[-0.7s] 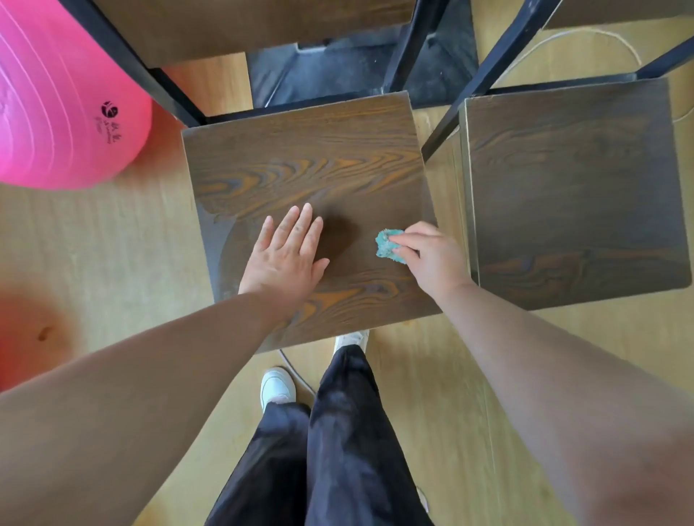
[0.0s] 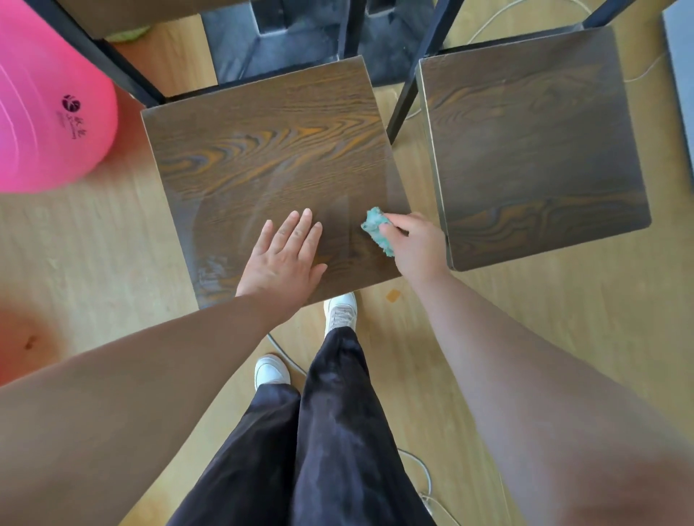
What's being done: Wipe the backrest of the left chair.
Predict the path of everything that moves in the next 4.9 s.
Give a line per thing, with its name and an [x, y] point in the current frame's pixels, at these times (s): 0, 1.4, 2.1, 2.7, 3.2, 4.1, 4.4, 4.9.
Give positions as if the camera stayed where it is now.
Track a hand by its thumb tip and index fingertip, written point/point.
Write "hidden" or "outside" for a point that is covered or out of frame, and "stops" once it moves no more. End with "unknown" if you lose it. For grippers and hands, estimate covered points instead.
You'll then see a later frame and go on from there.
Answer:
small teal cleaning cloth: [377, 230] [398, 223] [400, 225] [262, 248] [236, 286] [391, 249] [341, 259] [243, 292]
left hand: [321, 259]/[312, 219] [358, 226]/[348, 187] [315, 245]/[304, 206] [206, 279]/[182, 246] [172, 327]/[145, 292] [250, 287]/[238, 250] [215, 301]/[202, 265] [152, 339]/[128, 307]
right hand: [388, 224]/[385, 214] [409, 223]/[402, 213] [405, 218]/[412, 208] [261, 247]/[270, 239] [235, 283]/[242, 280] [396, 247]/[397, 243] [347, 262]/[347, 258] [248, 295]/[249, 291]

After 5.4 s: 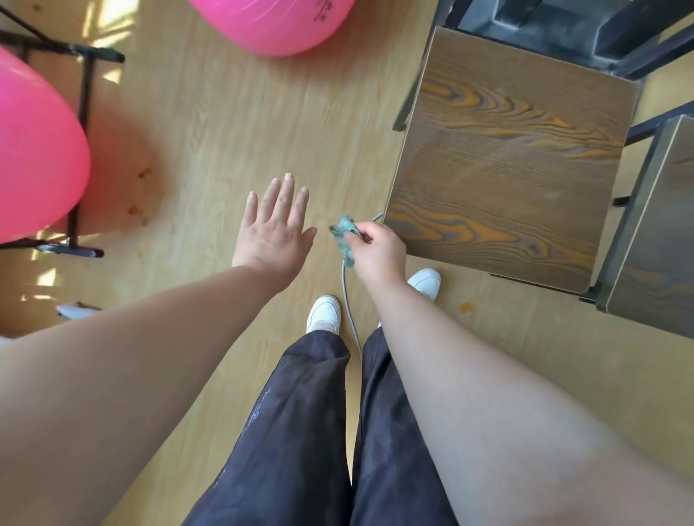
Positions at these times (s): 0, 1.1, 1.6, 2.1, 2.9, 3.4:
small teal cleaning cloth: [346, 236] hidden hidden hidden hidden outside

